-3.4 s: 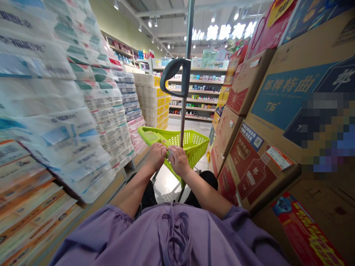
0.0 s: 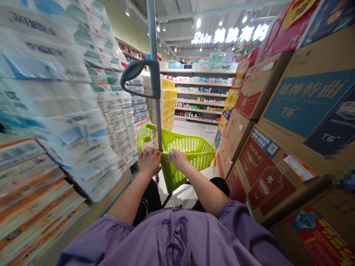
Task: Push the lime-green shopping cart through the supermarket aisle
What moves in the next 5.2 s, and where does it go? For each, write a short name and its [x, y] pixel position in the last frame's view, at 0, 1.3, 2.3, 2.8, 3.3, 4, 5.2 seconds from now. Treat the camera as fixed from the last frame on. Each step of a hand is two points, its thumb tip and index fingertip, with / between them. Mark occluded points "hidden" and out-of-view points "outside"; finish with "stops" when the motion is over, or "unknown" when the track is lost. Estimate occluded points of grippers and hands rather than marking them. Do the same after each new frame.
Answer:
small crumpled white wipe: hidden [175, 156] [164, 157] [158, 155] [160, 151] [165, 155] [170, 156]
left hand: [160, 154]/[158, 151] [161, 149]/[158, 149] [156, 155]/[154, 150] [154, 155]/[153, 144] [155, 153]/[156, 151] stops

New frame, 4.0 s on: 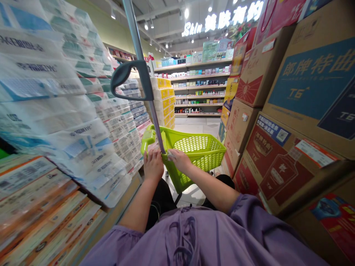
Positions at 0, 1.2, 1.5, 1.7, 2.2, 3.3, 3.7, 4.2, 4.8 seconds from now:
small crumpled white wipe: [170, 156] [176, 156] [177, 156] [180, 157] hidden hidden hidden hidden hidden
left hand: [160, 158]/[161, 151] [164, 158]/[161, 150] [168, 159]/[167, 147] [173, 161]/[175, 151] [173, 161]/[173, 152] [174, 163]/[174, 153] stops
right hand: [171, 158]/[168, 153] [178, 158]/[174, 152] [179, 156]/[176, 152] [181, 157]/[177, 152] [181, 157]/[178, 153] [183, 159]/[179, 155] [180, 159]/[176, 154] [184, 160]/[180, 155] [190, 159]/[185, 155]

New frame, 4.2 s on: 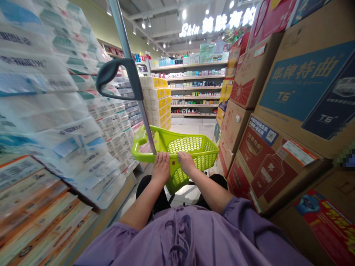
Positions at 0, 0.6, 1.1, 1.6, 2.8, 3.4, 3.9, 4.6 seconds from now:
small crumpled white wipe: hidden hidden hidden [188, 161] hidden [178, 158] [185, 156] [183, 160]
left hand: [168, 164]/[168, 154] [169, 164]/[168, 154] [170, 166]/[170, 155] [171, 164]/[171, 152] [167, 165]/[167, 153] [168, 165]/[167, 154] [167, 165]/[167, 154] [156, 162]/[160, 152]
right hand: [178, 159]/[174, 155] [184, 159]/[179, 155] [198, 159]/[192, 154] [186, 154]/[183, 149] unknown

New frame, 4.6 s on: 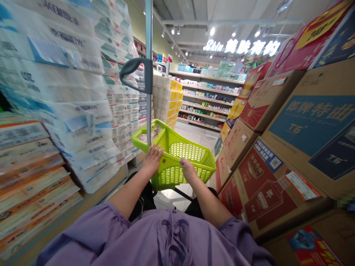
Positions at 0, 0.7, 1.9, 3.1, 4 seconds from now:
small crumpled white wipe: [183, 164] [171, 171] [163, 156] hidden hidden
left hand: [157, 159]/[162, 150] [170, 165]/[171, 154] [161, 155]/[163, 151] [166, 160]/[169, 155] [166, 157]/[167, 154]
right hand: [184, 168]/[180, 166] [172, 152]/[169, 150] [190, 173]/[189, 165] [189, 174]/[189, 166] [182, 161]/[179, 164]

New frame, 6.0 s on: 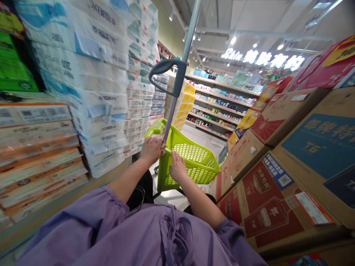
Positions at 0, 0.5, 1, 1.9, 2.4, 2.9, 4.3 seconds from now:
lime-green shopping cart: [183, 157] [183, 155] [178, 149] [171, 150] [176, 151] [180, 156] [184, 153]
small crumpled white wipe: [163, 151] hidden hidden [173, 168] [177, 170] [185, 177] [182, 164]
left hand: [161, 147]/[162, 144] [156, 144]/[161, 137] [155, 144]/[157, 135] [171, 171]/[176, 163] [174, 172]/[180, 165] [170, 167]/[175, 164] [170, 175]/[176, 169]
right hand: [171, 168]/[172, 152] [186, 168]/[186, 156] [191, 168]/[190, 160] [174, 175]/[175, 167] [176, 176]/[179, 174] [185, 175]/[186, 181] [183, 164]/[180, 159]

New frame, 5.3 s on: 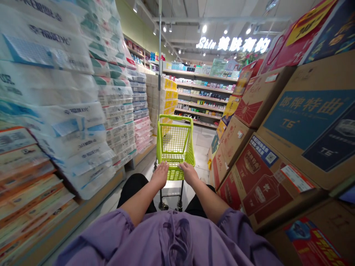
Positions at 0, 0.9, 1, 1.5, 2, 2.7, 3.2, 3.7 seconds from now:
lime-green shopping cart: [174, 149] [176, 150] [176, 150] [178, 148] [178, 150] [174, 152] [175, 155] [176, 161]
small crumpled white wipe: hidden [179, 168] [174, 168] [173, 169] [173, 161] [179, 156] [171, 157] [200, 157]
left hand: [163, 175]/[168, 165] [157, 172]/[162, 163] [153, 170]/[157, 162] [166, 175]/[170, 164] [164, 170]/[160, 170] [157, 175]/[162, 163] [147, 171]/[145, 162] [160, 171]/[166, 158]

